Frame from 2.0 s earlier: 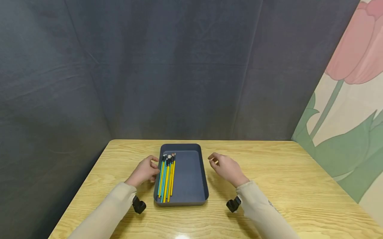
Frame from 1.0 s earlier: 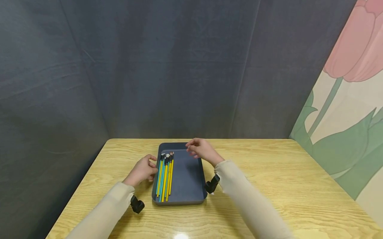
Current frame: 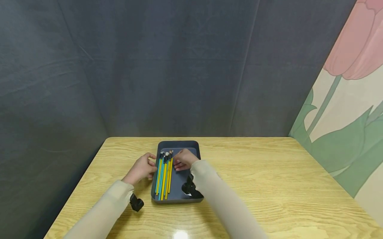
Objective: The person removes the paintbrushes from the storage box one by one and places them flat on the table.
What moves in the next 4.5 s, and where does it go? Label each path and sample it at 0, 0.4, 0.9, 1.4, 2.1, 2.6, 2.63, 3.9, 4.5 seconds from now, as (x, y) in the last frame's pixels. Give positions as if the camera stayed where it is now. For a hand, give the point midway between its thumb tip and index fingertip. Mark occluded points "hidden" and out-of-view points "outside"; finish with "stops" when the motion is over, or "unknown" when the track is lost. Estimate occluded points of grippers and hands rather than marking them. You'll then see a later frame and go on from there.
thin yellow paintbrush: (171, 173) (171, 173) (171, 173) (171, 172) (171, 172) (171, 172) (170, 172) (172, 172) (179, 164)
right hand: (178, 159) (175, 163) (173, 163) (172, 166) (173, 167) (175, 166) (175, 166) (175, 166) (182, 157)

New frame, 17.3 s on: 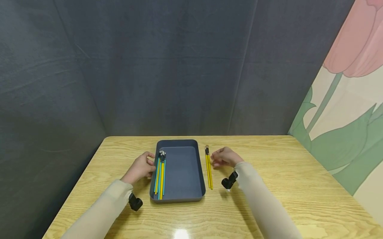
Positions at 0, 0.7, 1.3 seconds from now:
right hand: (216, 157) (200, 149) (181, 151)

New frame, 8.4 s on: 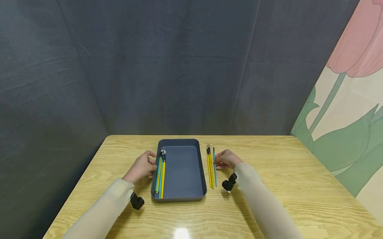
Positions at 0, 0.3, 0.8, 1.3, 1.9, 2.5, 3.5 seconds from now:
right hand: (218, 160) (218, 161) (217, 162) (218, 162) (215, 151) (195, 144) unknown

